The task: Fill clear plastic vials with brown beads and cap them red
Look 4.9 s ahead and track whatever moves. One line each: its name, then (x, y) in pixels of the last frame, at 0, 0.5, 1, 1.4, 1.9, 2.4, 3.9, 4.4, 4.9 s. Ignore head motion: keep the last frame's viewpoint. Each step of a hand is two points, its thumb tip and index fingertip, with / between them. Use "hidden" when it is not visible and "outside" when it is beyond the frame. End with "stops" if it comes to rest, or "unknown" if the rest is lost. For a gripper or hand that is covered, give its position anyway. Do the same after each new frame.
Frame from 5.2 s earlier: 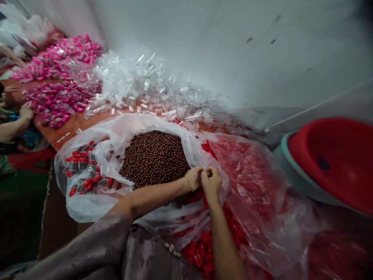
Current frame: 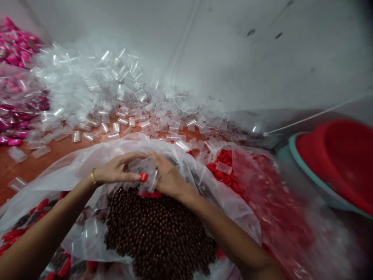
handful of clear vials and red caps: (146, 177) (127, 196) (127, 196) (127, 196) (127, 196) (127, 196) hidden hidden hidden
handful of clear vials and red caps: hidden (161, 132) (172, 136) (173, 146) (146, 191) (146, 191) hidden hidden hidden
handful of clear vials: hidden hidden hidden hidden (156, 128) (168, 135) (156, 173) stops
clear plastic vial: hidden hidden hidden hidden hidden hidden (124, 236) (130, 272) (130, 265)
left hand: (142, 177)/(150, 158) (131, 135)/(121, 124) (174, 133)/(174, 126) (165, 155)/(167, 127) (119, 138)/(120, 130) (159, 142)/(161, 134) (120, 242)/(123, 225) outside/(136, 261) (130, 250)/(137, 256)
right hand: (149, 178)/(147, 151) (194, 156)/(198, 132) (168, 133)/(173, 119) (171, 147)/(177, 119) (189, 151)/(184, 137) (171, 145)/(175, 131) (147, 214)/(148, 199) (134, 263)/(137, 251) (124, 278)/(135, 240)

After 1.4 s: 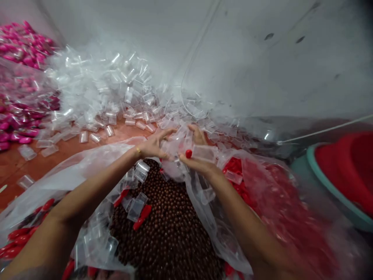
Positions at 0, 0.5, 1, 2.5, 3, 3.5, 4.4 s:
handful of clear vials and red caps: (180, 152) (150, 196) (150, 196) hidden hidden hidden hidden
handful of clear vials: hidden (163, 132) (174, 140) (161, 179) stops
clear plastic vial: hidden hidden hidden (126, 245) outside (131, 278) (135, 268)
left hand: (172, 162)/(175, 132) (126, 141)/(126, 133) (164, 146)/(167, 138) (122, 251)/(126, 232) outside/(139, 274) (132, 261)/(139, 268) (135, 274)/(134, 264)
right hand: (179, 153)/(186, 125) (197, 158)/(192, 143) (177, 150)/(181, 135) (152, 223)/(153, 206) (136, 277)/(139, 263) outside/(139, 252) (234, 272)/(233, 257)

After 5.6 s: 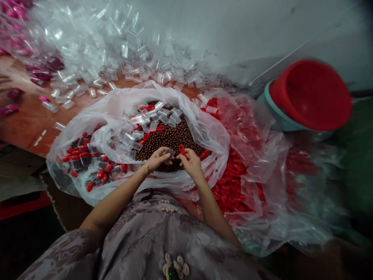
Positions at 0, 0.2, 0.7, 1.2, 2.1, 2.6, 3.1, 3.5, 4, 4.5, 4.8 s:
clear plastic vial: (170, 154) (171, 156) (171, 154) (170, 158) (132, 168) hidden hidden hidden hidden hidden hidden
red vial cap: (182, 149) (181, 150) (177, 150) (176, 157) (138, 167) hidden hidden hidden hidden hidden hidden
clear plastic vial: hidden hidden hidden hidden hidden (136, 139) (159, 148) (170, 143) (173, 147) (171, 158) (173, 166)
red vial cap: hidden hidden hidden hidden (206, 151) (205, 150) (198, 144) (184, 141) (179, 143) (176, 156) (177, 169)
left hand: (171, 154)/(171, 152) (173, 156)/(173, 153) (176, 158)/(175, 153) (179, 164)/(176, 159) (138, 172)/(135, 171) (136, 147)/(140, 144) (162, 150)/(161, 150) (169, 147)/(171, 143) (176, 150)/(178, 148) (177, 165)/(174, 159) (171, 170)/(175, 168)
right hand: (180, 154)/(179, 151) (181, 154)/(179, 148) (181, 156)/(178, 147) (180, 165)/(174, 155) (192, 152)/(188, 151) (206, 153)/(210, 151) (201, 148)/(198, 143) (187, 144)/(184, 139) (182, 150)/(179, 140) (182, 149)/(175, 152) (178, 147)/(170, 144)

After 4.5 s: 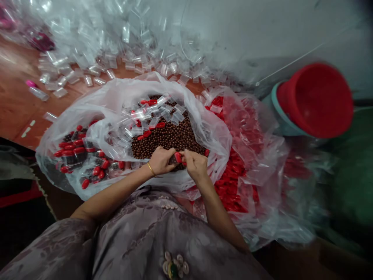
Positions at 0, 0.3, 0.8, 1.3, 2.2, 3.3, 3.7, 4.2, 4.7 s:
clear plastic vial: (173, 159) (174, 167) (88, 162) hidden hidden hidden hidden hidden hidden
red vial cap: (178, 158) (179, 170) (96, 159) hidden hidden hidden hidden hidden hidden
clear plastic vial: hidden hidden hidden (132, 126) (169, 140) (178, 153) (177, 147) (163, 142) (173, 142)
red vial cap: hidden hidden (205, 154) (208, 151) (195, 148) (186, 152) (184, 143) (199, 141) (187, 138)
left hand: (178, 166)/(175, 159) (172, 171)/(176, 168) (101, 162)/(94, 158) (137, 135)/(139, 130) (169, 144)/(169, 139) (186, 162)/(185, 153) (184, 153)/(180, 148) (164, 143)/(162, 144) (178, 147)/(179, 141)
right hand: (186, 150)/(177, 153) (180, 147)/(172, 143) (203, 156)/(207, 154) (202, 152)/(205, 150) (192, 150)/(192, 149) (188, 159)/(187, 148) (186, 149)/(185, 140) (200, 146)/(199, 139) (191, 145)/(187, 135)

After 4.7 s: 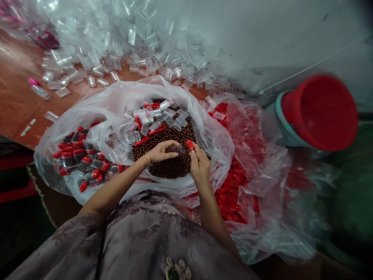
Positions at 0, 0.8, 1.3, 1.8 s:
clear plastic vial: (175, 149) (179, 160) (180, 176) hidden
red vial cap: (190, 145) (186, 160) (186, 178) hidden
left hand: (180, 155)/(181, 148) (186, 166)/(185, 163) (182, 182)/(182, 178) unknown
right hand: (193, 153)/(190, 142) (188, 169)/(185, 155) (191, 157)/(184, 144) (145, 144)/(143, 138)

